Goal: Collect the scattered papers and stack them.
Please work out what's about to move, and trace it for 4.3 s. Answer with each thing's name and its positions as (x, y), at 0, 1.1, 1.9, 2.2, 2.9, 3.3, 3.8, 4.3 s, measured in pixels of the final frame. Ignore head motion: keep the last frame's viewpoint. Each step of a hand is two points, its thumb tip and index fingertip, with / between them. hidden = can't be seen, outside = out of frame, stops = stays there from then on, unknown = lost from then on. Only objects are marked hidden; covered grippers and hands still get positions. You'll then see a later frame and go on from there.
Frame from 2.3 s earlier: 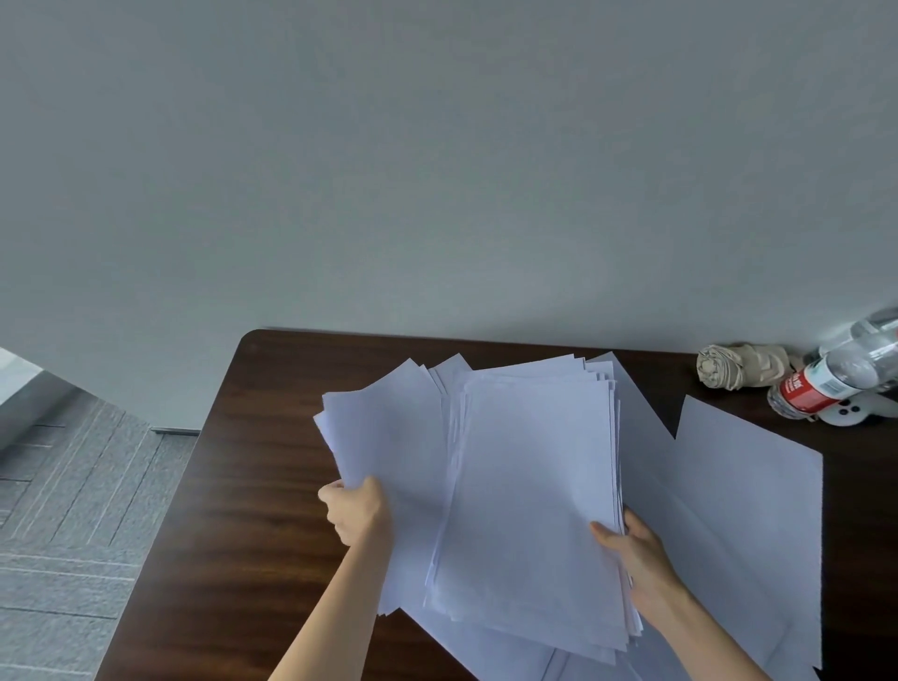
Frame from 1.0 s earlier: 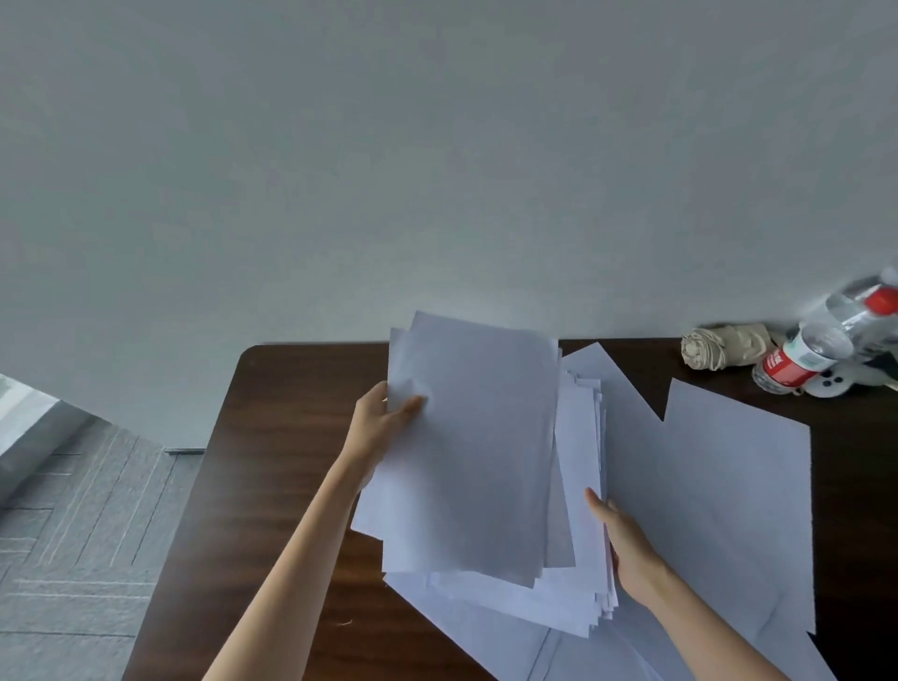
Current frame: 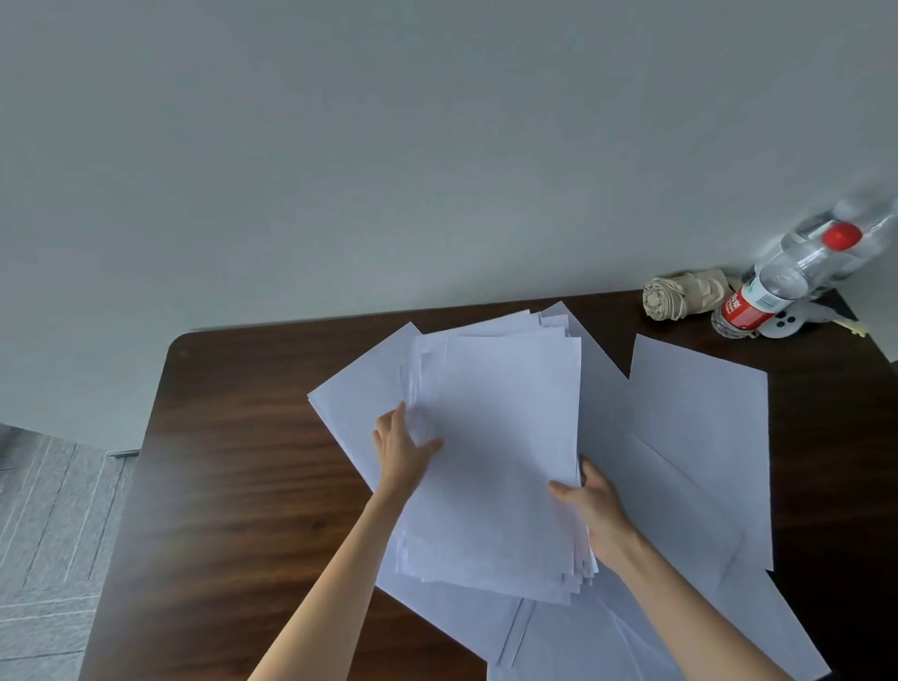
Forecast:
thick stack of white paper: (494, 461) (546, 501) (611, 477) (639, 467) (635, 459) (711, 461) (716, 470) (748, 468)
white paper sheet: (657, 527) (694, 541) (776, 468) (773, 460) (793, 451) (845, 455) hidden hidden
white paper sheet: (704, 438) (704, 438) (704, 438) (741, 401) (728, 387) (732, 391) hidden hidden
left hand: (441, 441)/(406, 405) (518, 533)/(507, 523) (591, 505)/(576, 496) (616, 495)/(600, 484) (616, 487)/(597, 479) (687, 483)/(672, 477) (673, 477)/(650, 470) (604, 536)/(568, 542)
right hand: (551, 489)/(549, 457) (653, 499)/(685, 466) (764, 493)/(780, 507) (759, 488)/(772, 498) (771, 452)/(791, 479) (795, 444)/(816, 478) (773, 469)/(755, 450) (808, 487)/(794, 465)

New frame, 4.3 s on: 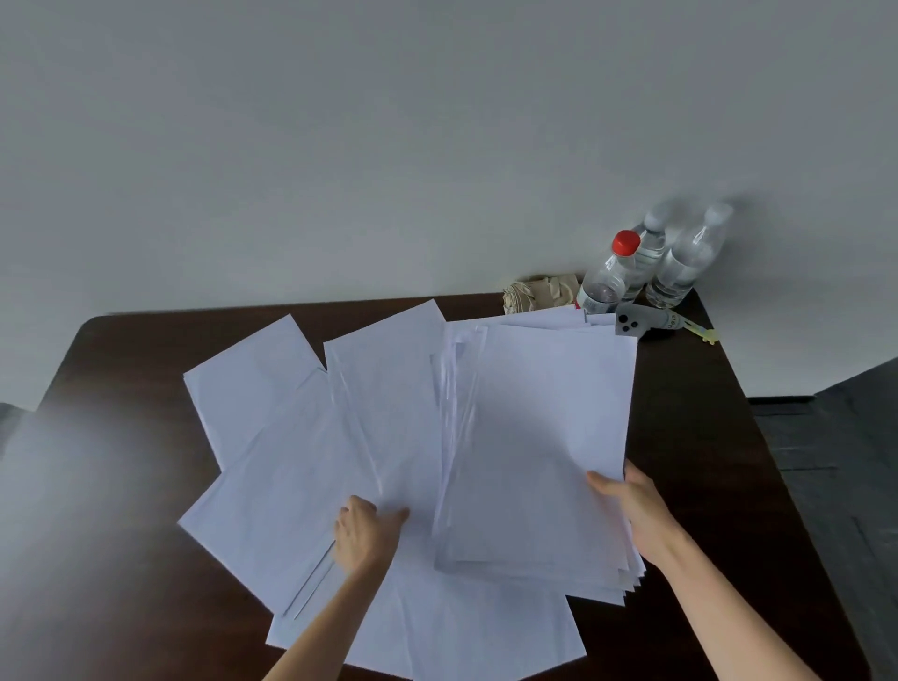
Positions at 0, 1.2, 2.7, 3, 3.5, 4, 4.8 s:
thick stack of white paper: (540, 456) (539, 526) (367, 425) (326, 428) (310, 426) (284, 420) (342, 431)
white paper sheet: (484, 618) (417, 555) hidden hidden hidden hidden hidden
few white paper sheets: (396, 393) (396, 393) (396, 393) (389, 372) (379, 374) (364, 389) (394, 431)
left hand: (404, 511)/(373, 514) (400, 519)/(393, 534) (323, 433)/(324, 426) (285, 438)/(284, 431) (270, 433)/(272, 428) (241, 426)/(249, 420) (302, 429)/(307, 422)
right hand: (585, 476)/(582, 457) (587, 544)/(586, 520) (456, 408)/(457, 422) (454, 414)/(486, 405) (469, 423)/(475, 425) (454, 455)/(465, 443) (480, 489)/(500, 487)

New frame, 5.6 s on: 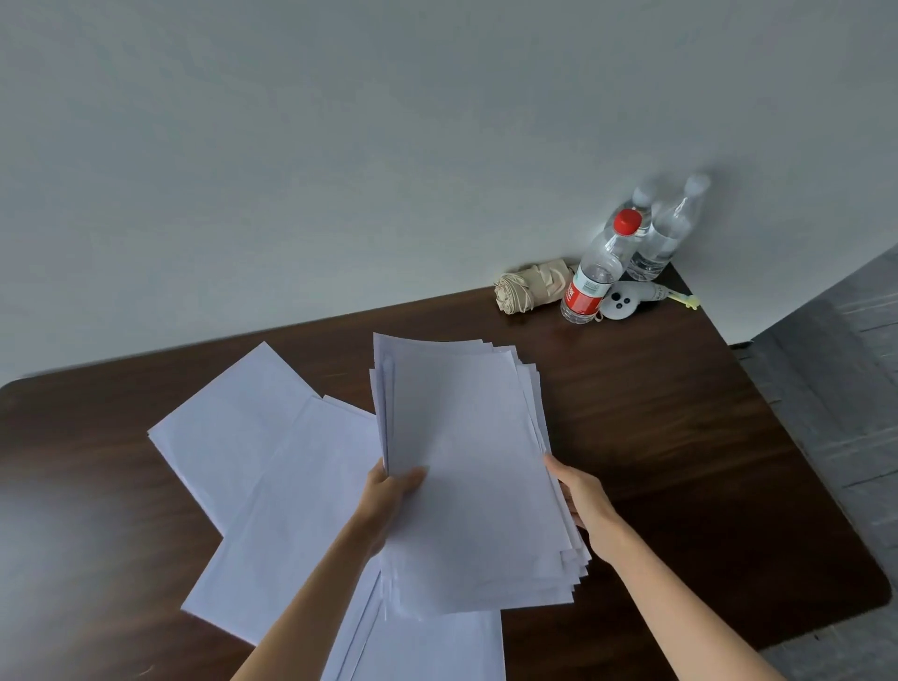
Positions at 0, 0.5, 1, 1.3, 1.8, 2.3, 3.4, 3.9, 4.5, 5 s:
thick stack of white paper: (473, 475) (479, 466) (483, 457) (470, 463) (456, 464) (455, 467) (523, 508) (540, 524) (520, 512) (419, 458)
few white paper sheets: (302, 541) (302, 541) (302, 541) (310, 542) (298, 546) (295, 549) (389, 599) (416, 597) (392, 573) (220, 498)
white paper sheet: (442, 643) (442, 643) (442, 643) (442, 643) (442, 643) (442, 643) (442, 643) (470, 667) hidden hidden
left hand: (428, 475)/(425, 462) (421, 466)/(405, 467) (297, 522)/(260, 507) (285, 540)/(218, 527) (292, 541)/(229, 530) (288, 539)/(236, 537) (363, 610)/(360, 594) (404, 614)/(349, 609) (350, 588)/(342, 558) (232, 529)/(216, 522)
right hand: (542, 453)/(539, 465) (525, 470)/(518, 449) (530, 467)/(527, 447) (516, 471)/(512, 451) (502, 470)/(500, 450) (499, 473)/(498, 451) (572, 524)/(570, 497) (593, 541)/(587, 512) (575, 525)/(569, 496) (471, 465)/(465, 440)

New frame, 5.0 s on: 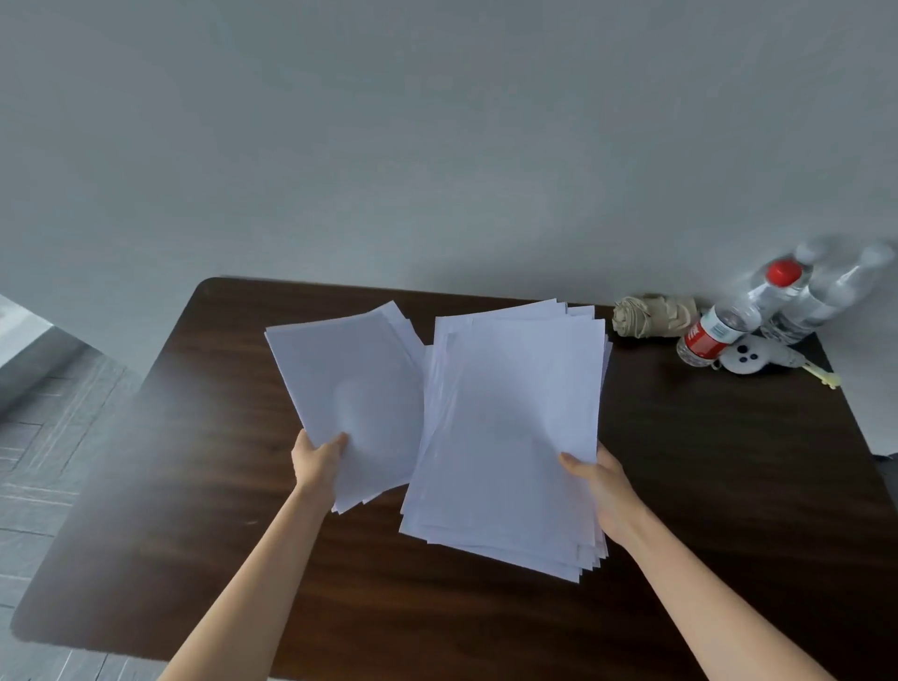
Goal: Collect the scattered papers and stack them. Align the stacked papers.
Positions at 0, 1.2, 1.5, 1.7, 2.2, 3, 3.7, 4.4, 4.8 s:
thick stack of white paper: (511, 435) (494, 440) (500, 437) (498, 443) (491, 437) (475, 402) (480, 438) (460, 509) (469, 501)
few white paper sheets: (358, 404) (371, 360) (363, 308) (403, 334) (474, 436) hidden hidden hidden hidden
left hand: (345, 438)/(334, 429) (324, 377)/(338, 375) (295, 320)/(306, 328) (341, 340)/(354, 341) (445, 422)/(427, 405) (437, 402)/(417, 381) (404, 443)/(405, 423) (302, 428)/(357, 437) (326, 457)/(394, 395)
right hand: (558, 456)/(557, 434) (534, 450)/(540, 438) (534, 457)/(536, 447) (530, 457)/(537, 450) (538, 421)/(541, 434) (516, 411)/(521, 383) (539, 477)/(556, 455) (518, 528)/(533, 488) (528, 474)/(544, 485)

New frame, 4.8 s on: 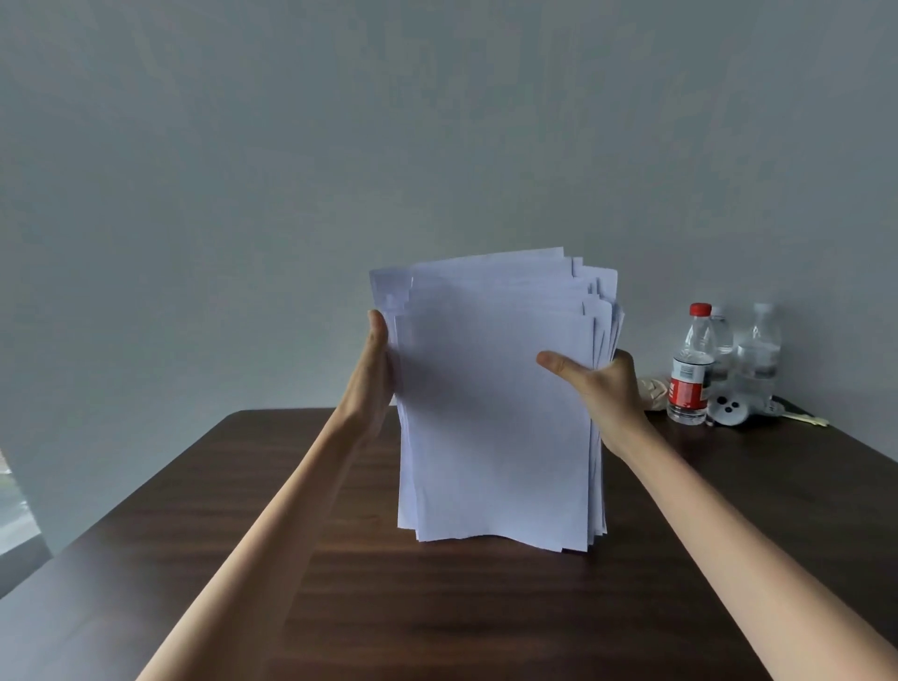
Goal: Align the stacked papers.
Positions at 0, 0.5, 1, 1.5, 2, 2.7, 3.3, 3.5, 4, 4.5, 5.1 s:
thick stack of white paper: (495, 403) (500, 388) (499, 385) (502, 386) (503, 384) (499, 395) (496, 398) (498, 397) (498, 392) (492, 359) (495, 381)
left hand: (382, 306)/(427, 316) (448, 319)/(437, 309) (435, 356)/(441, 360) (415, 369)/(453, 376) (451, 364)/(447, 341) (454, 352)/(461, 345) (447, 357)/(459, 355) (451, 357)/(457, 356) (443, 311)/(438, 312) (426, 274)/(427, 302) (425, 327)/(424, 335)
right hand: (540, 357)/(554, 357) (543, 325)/(588, 357) (542, 324)/(551, 322) (544, 329)/(552, 340) (545, 328)/(557, 317) (536, 305)/(535, 247) (542, 327)/(564, 258) (555, 338)/(567, 304) (537, 323)/(543, 324) (543, 302)/(562, 316) (536, 332)/(540, 325)

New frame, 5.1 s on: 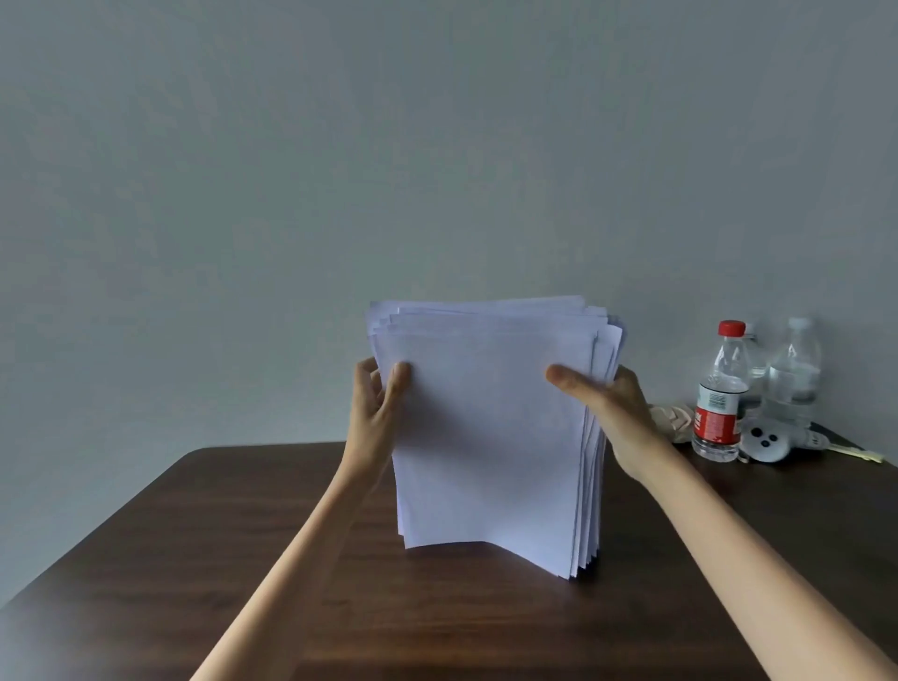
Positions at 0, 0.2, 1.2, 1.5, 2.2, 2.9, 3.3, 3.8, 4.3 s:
thick stack of white paper: (492, 433) (492, 425) (495, 424) (497, 424) (503, 428) (505, 428) (506, 430) (515, 421) (535, 463)
left hand: (403, 364)/(403, 371) (417, 368)/(416, 358) (414, 441)/(437, 442) (411, 439)/(434, 451) (400, 332)/(433, 333) (414, 274)/(410, 294) (408, 310)/(415, 319) (445, 342)/(438, 279) (445, 386)/(406, 396)
right hand: (545, 370)/(550, 360) (528, 362)/(535, 357) (548, 402)/(538, 396) (545, 405)/(544, 395) (537, 368)/(537, 348) (539, 371)/(543, 356) (536, 369)/(540, 363) (534, 354)/(564, 376) (498, 359)/(525, 352)

